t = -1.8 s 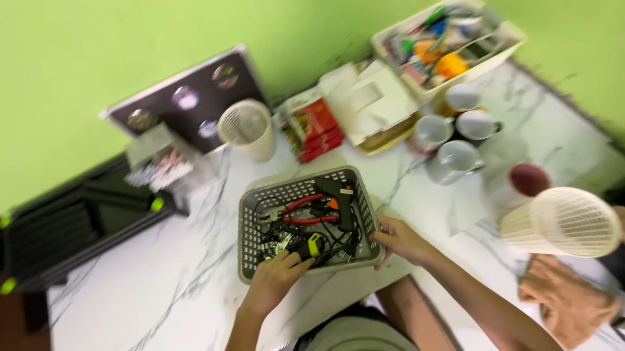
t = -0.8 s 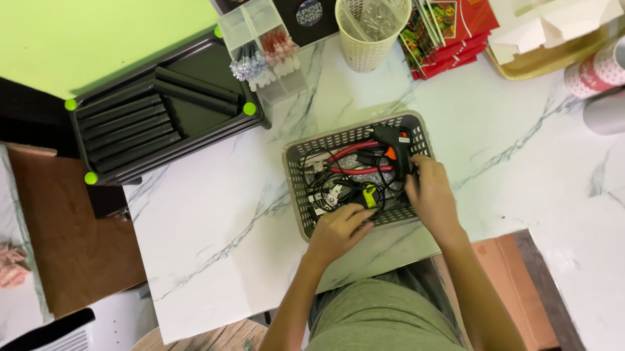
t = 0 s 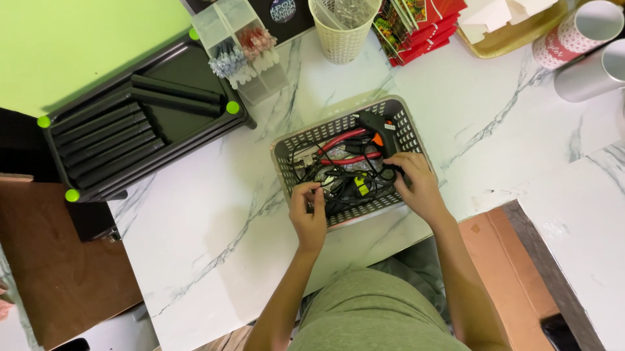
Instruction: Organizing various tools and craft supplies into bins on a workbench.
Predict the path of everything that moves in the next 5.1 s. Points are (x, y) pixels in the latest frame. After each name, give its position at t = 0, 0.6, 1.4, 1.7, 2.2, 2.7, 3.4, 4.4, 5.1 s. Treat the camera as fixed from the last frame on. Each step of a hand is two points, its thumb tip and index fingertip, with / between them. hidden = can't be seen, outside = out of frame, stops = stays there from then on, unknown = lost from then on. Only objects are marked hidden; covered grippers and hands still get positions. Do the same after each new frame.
black glue gun with orange trigger and cord: (384, 135) (378, 144) (366, 154) (369, 154) (377, 146) (377, 153) (378, 156) stops
left hand: (320, 189)/(317, 186) (316, 199)/(309, 195) (354, 207)/(353, 198) (354, 204)/(355, 195) (376, 177)/(373, 168) (370, 176)/(364, 172) (380, 232)/(384, 222) (350, 195)/(343, 180) (364, 221)/(373, 206)
right hand: (399, 176)/(388, 161) (390, 168)/(386, 164) (385, 157)/(387, 136) (385, 201)/(405, 193) (380, 205)/(383, 187) (388, 194)/(389, 194) (395, 182)/(395, 164) (360, 230)/(364, 224) (386, 181)/(395, 184)

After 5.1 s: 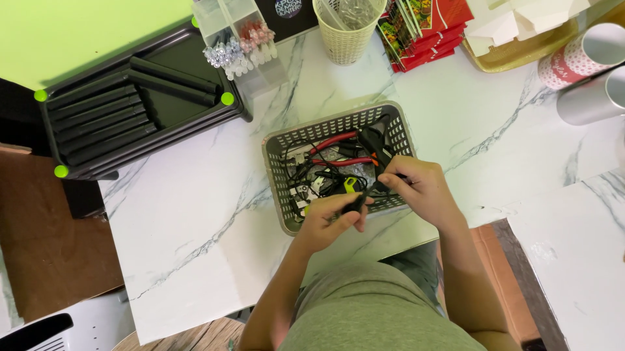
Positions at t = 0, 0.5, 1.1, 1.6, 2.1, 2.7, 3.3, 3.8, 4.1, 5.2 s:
left hand: (357, 215)/(367, 200) (286, 173)/(312, 176) (323, 173)/(325, 153) (361, 199)/(359, 184) (356, 200)/(360, 202) (361, 210)/(365, 202) (366, 217)/(367, 212) (363, 209)/(367, 206) (367, 218)/(363, 209) (310, 155)/(306, 130)
right hand: (382, 176)/(390, 180) (369, 189)/(368, 179) (348, 221)/(345, 211) (377, 173)/(383, 167) (365, 196)/(360, 184) (372, 211)/(369, 196) (368, 210)/(365, 201) (374, 211)/(376, 199) (371, 217)/(372, 205) (362, 195)/(350, 186)

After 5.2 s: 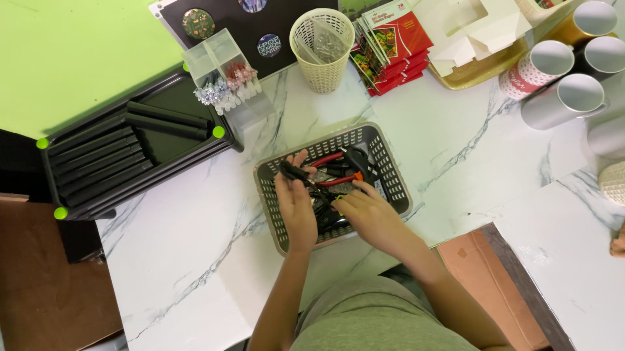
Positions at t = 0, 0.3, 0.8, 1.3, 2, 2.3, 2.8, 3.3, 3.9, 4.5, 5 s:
left hand: (297, 179)/(292, 157) (335, 187)/(327, 168) (344, 199)/(343, 203) (291, 196)/(311, 199) (335, 203)/(327, 172) (353, 208)/(341, 193) (317, 195)/(325, 200) (330, 203)/(334, 208) (323, 192)/(336, 191) (321, 193)/(332, 189) (299, 181)/(304, 192)
right hand: (349, 213)/(337, 205) (360, 198)/(356, 191) (353, 198)/(347, 185) (346, 183)/(347, 177) (348, 228)/(348, 218) (358, 197)/(364, 185) (339, 213)/(330, 193) (343, 206)/(335, 192) (336, 201)/(326, 178) (335, 203)/(324, 180) (324, 220)/(321, 198)

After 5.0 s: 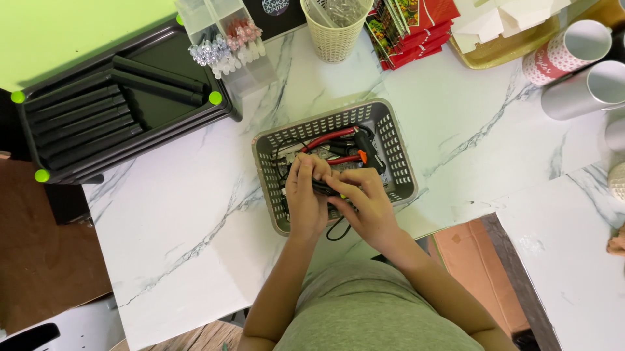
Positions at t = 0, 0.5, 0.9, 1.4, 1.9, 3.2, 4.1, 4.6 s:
black glue gun with orange trigger and cord: (368, 153) (369, 156) (367, 155) (370, 143) (363, 143) (373, 155) (356, 184) (319, 175)
left hand: (307, 158)/(311, 171) (298, 157)/(310, 166) (308, 166)/(324, 178) (341, 193)/(354, 179) (358, 189)/(342, 173) (249, 151)/(265, 174) (352, 180)/(342, 169) (320, 170)/(312, 153)
right hand: (331, 202)/(331, 179) (328, 210)/(316, 192) (339, 219)/(338, 209) (367, 189)/(363, 176) (356, 180)/(356, 172) (362, 184)/(356, 173) (353, 176)/(356, 166) (326, 202)/(324, 183)

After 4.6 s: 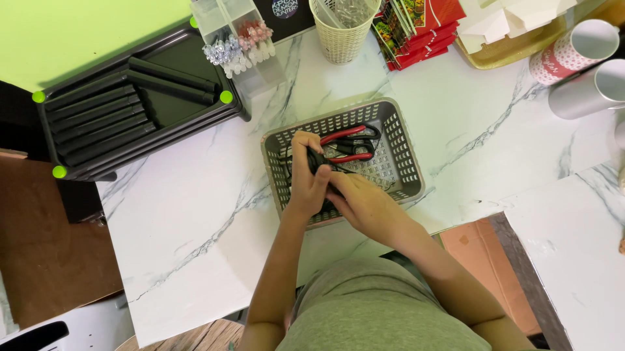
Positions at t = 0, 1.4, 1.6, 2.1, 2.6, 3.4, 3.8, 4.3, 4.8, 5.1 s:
black glue gun with orange trigger and cord: (324, 172) (327, 180) (327, 179) (330, 177) (334, 179) (336, 166) (336, 167) (332, 164) (330, 163) (332, 158)
left hand: (326, 166)/(318, 150) (325, 163)/(330, 167) (330, 168)/(329, 169) (328, 174)/(324, 171) (333, 176)/(330, 171) (334, 168)/(333, 159) (324, 163)/(325, 158) (322, 162)/(322, 153) (324, 158)/(319, 151) (326, 154)/(323, 144)
right hand: (330, 199)/(329, 180) (324, 205)/(326, 159) (332, 199)/(331, 163) (342, 192)/(336, 155) (340, 194)/(340, 160) (344, 162)/(345, 143) (356, 160)/(347, 134) (366, 148)/(362, 118) (383, 177)/(380, 172) (377, 173)/(381, 169)

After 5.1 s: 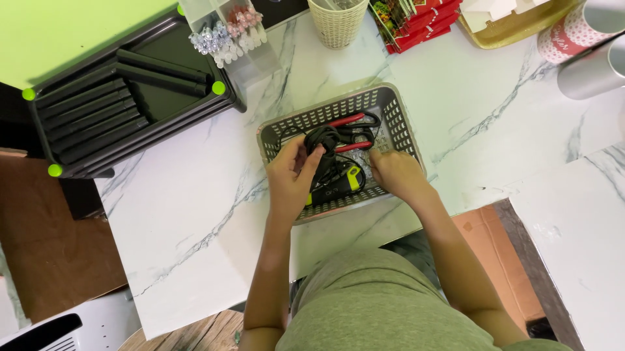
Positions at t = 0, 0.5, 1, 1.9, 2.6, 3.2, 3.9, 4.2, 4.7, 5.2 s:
black glue gun with orange trigger and cord: (325, 154) (339, 152) (340, 151) (333, 150) (330, 147) (325, 145) (327, 143) (331, 144) (329, 157) (339, 153)
thin twist tie: hidden (355, 166) (344, 160) (345, 160) (338, 160) (328, 162) (327, 158) (329, 161) hidden hidden
left hand: (319, 150)/(316, 140) (336, 152)/(337, 144) (339, 159)/(340, 149) (334, 153)/(331, 148) (334, 153)/(328, 148) (327, 151)/(323, 144) (321, 154)/(327, 140) (323, 155)/(324, 144) (330, 156)/(329, 144) (335, 166)/(339, 144)
right hand: (375, 166)/(378, 162) (361, 171)/(368, 164) (350, 162)/(351, 156) (357, 165)/(359, 160) (347, 181)/(344, 165) (338, 174)/(333, 166) (338, 161)/(340, 155) (343, 167)/(338, 158) (345, 168)/(338, 160) (342, 159)/(349, 152)

